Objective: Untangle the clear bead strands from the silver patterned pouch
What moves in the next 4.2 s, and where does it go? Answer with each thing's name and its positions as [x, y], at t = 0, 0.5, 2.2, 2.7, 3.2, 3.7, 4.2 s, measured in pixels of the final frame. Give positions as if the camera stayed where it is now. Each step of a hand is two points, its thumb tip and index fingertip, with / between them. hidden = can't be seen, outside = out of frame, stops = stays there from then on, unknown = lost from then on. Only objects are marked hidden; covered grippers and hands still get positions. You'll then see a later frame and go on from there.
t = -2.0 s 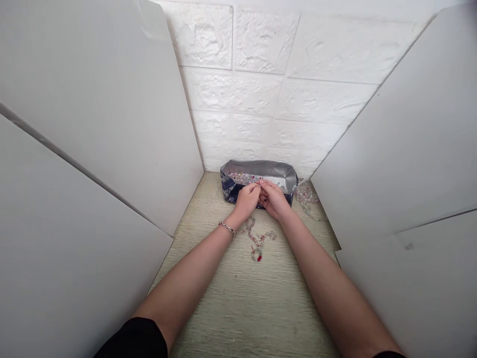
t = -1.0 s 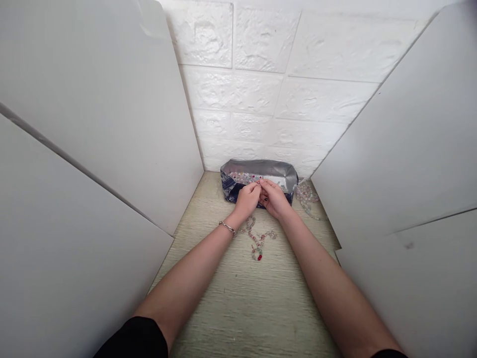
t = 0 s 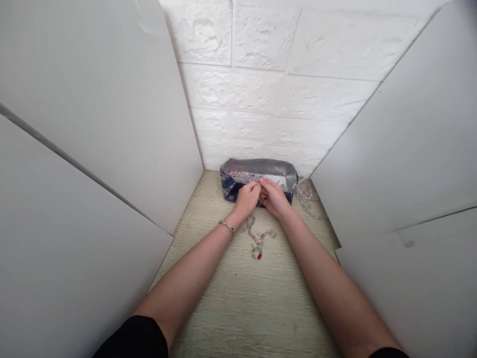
right hand: [260, 179]/[259, 182] [261, 179]/[259, 180] [265, 181]/[269, 175] [264, 175]/[263, 178] [263, 177]/[261, 179] stops

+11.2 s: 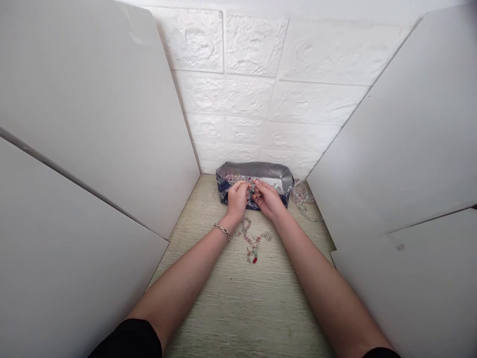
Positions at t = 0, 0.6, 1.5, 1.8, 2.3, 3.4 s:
small tangle of clear bead strands: [252, 189] [253, 188] [255, 190] [251, 189] [254, 189] [249, 200]
right hand: [256, 182]/[255, 182] [256, 182]/[254, 181] [256, 183]/[253, 182] [256, 183]/[254, 186] [256, 184]/[252, 187] [255, 236]/[259, 224]

